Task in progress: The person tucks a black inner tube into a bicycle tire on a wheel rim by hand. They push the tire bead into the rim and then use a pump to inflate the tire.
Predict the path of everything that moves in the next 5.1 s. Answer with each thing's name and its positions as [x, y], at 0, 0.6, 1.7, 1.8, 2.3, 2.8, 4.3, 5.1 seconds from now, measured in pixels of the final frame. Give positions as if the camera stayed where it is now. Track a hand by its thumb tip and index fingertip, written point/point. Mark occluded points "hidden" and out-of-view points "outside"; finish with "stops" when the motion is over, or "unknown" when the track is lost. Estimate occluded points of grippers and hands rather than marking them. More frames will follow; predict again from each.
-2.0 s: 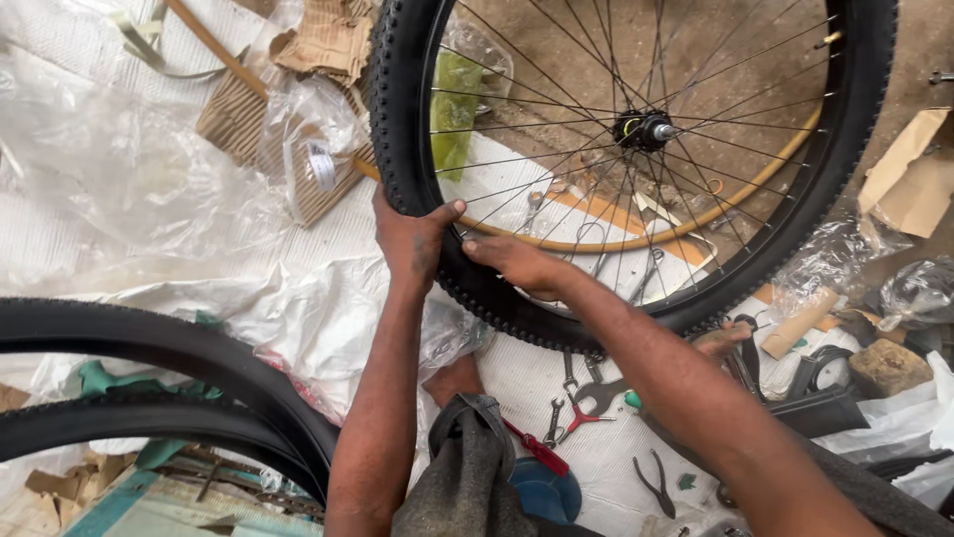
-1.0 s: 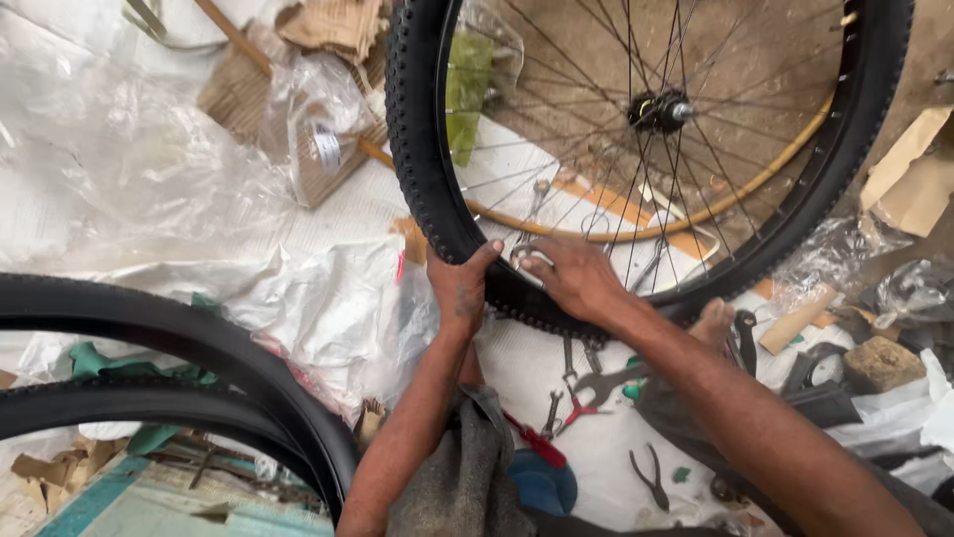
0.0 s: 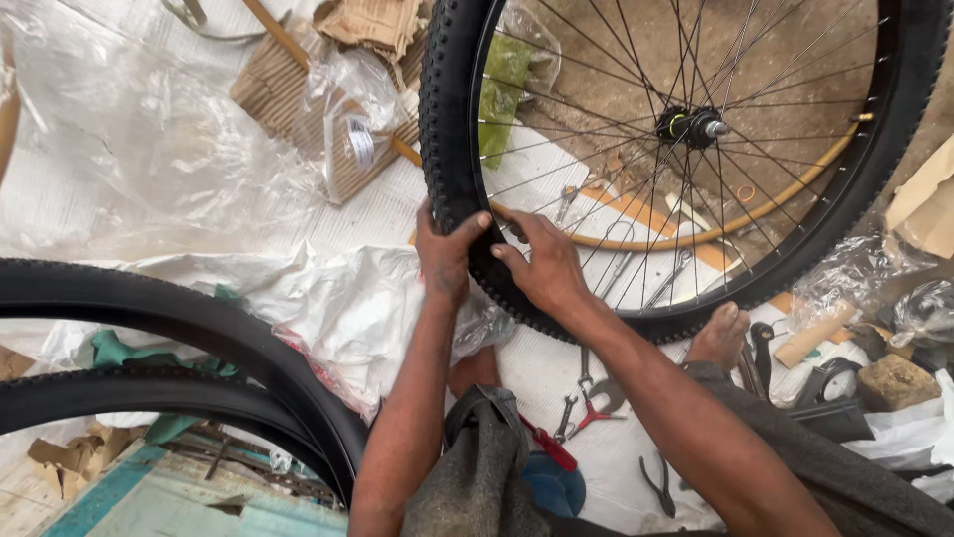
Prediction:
bicycle wheel with black knobby tire: [687, 127] [663, 139] [659, 119] [664, 113] stops
left hand: [488, 229]/[458, 204] [500, 274]/[490, 265] [479, 239]/[443, 222] [478, 231]/[439, 207] [468, 228]/[433, 198] [500, 244]/[456, 224] [521, 290]/[510, 271] [524, 294]/[519, 280]
right hand: [503, 251]/[512, 225] [508, 299]/[507, 284] [649, 282]/[665, 262] [641, 285]/[656, 268] [678, 266]/[685, 252] [663, 283]/[675, 256] [523, 258]/[523, 244] [529, 259]/[526, 260]

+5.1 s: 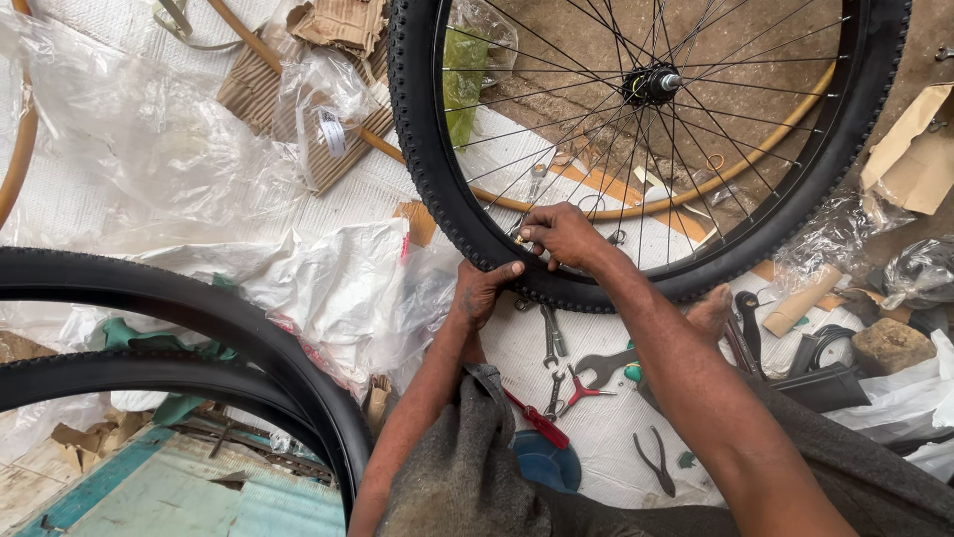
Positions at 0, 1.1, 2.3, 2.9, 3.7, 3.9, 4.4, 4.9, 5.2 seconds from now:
bicycle wheel with black knobby tire: [650, 84] [640, 88] [636, 76] outside outside outside outside outside outside
yellow air hose with brass nozzle: [678, 200] [678, 200] [678, 200] [678, 200] [604, 335] [611, 327] [644, 433] [720, 461] [720, 461]
left hand: [520, 272]/[516, 259] [511, 264]/[498, 252] [463, 242]/[456, 211] unknown
right hand: [524, 238]/[522, 240] [537, 263]/[548, 229] [759, 254]/[810, 246] [703, 182]/[700, 188] [655, 267]/[652, 258] [677, 257]/[665, 251] [730, 307]/[725, 300] outside/[901, 424] [902, 336]/[876, 377]

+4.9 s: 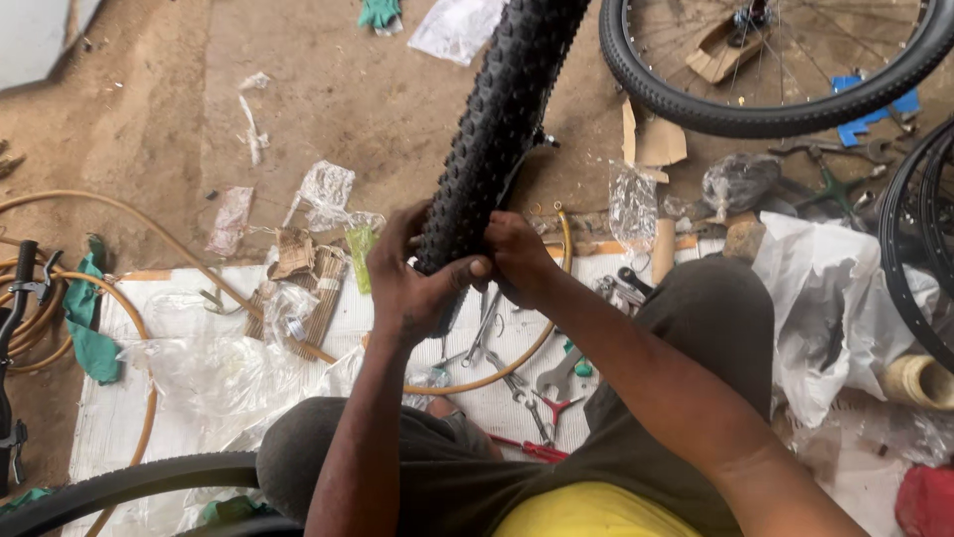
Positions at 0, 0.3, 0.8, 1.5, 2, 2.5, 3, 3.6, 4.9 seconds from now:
bicycle wheel with black knobby tire: [499, 127] [486, 121] [480, 119] [476, 108] [482, 102] [479, 99] [469, 62] [471, 81] [462, 94]
yellow air hose with brass nozzle: [537, 346] [537, 346] [537, 346] [537, 346] [537, 346] [537, 346] [537, 346] [533, 311] [509, 315]
left hand: [483, 270]/[437, 211] [469, 264]/[434, 216] [456, 268]/[423, 222] [448, 264]/[414, 218] [448, 263]/[418, 225] [437, 250]/[405, 222] [441, 217]/[420, 202] [426, 216]/[402, 191] [363, 232]/[376, 193]
right hand: [467, 230]/[454, 241] [459, 216]/[461, 233] [455, 221]/[446, 226] [444, 219]/[431, 219] [423, 227]/[427, 247] [471, 227]/[482, 247] [556, 224]/[569, 225] [554, 201]/[549, 210] [459, 218]/[443, 225]

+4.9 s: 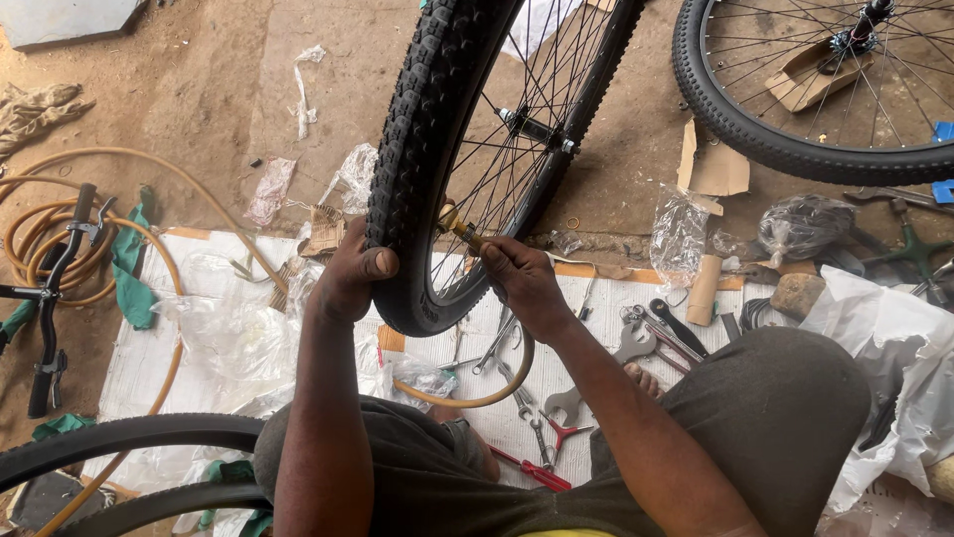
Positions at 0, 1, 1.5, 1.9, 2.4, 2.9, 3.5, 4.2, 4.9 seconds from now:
left hand: [384, 261]/[408, 213] [377, 258]/[409, 207] [373, 259]/[424, 190] [385, 246]/[423, 198] [384, 247]/[424, 199] [377, 253]/[425, 198] [381, 251]/[423, 206] [373, 256]/[407, 200] [375, 263]/[420, 204]
right hand: [488, 252]/[471, 255] [485, 250]/[464, 256] [478, 256]/[460, 254] [465, 269]/[453, 257] [465, 269]/[449, 258] [465, 265]/[451, 257] [461, 272]/[453, 257] stops

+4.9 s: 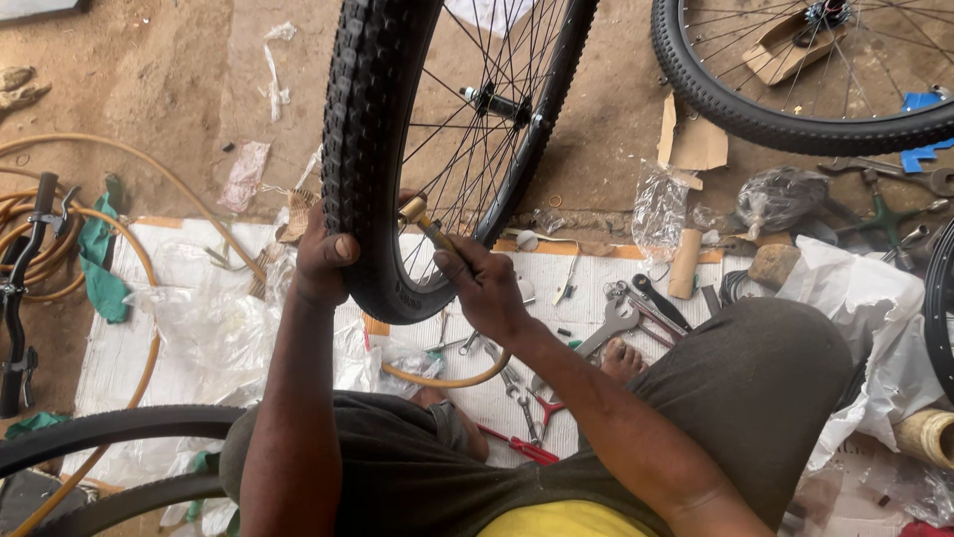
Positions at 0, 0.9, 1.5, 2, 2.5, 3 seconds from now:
bicycle wheel with black knobby tire: [470, 107] [476, 98] [469, 97] [453, 83] [474, 91] [470, 98]
yellow air hose with brass nozzle: [498, 365] [506, 369] [501, 383] [546, 344] [576, 323] [576, 323]
left hand: [348, 251]/[396, 189] [340, 261]/[391, 196] [342, 259]/[390, 200] [378, 184]/[327, 157] [357, 164]/[312, 155] [351, 160]/[313, 167]
right hand: [439, 260]/[436, 246] [433, 260]/[434, 247] [429, 258]/[427, 247] [568, 207]/[569, 223] [483, 264]/[471, 256] [423, 208]/[415, 200]

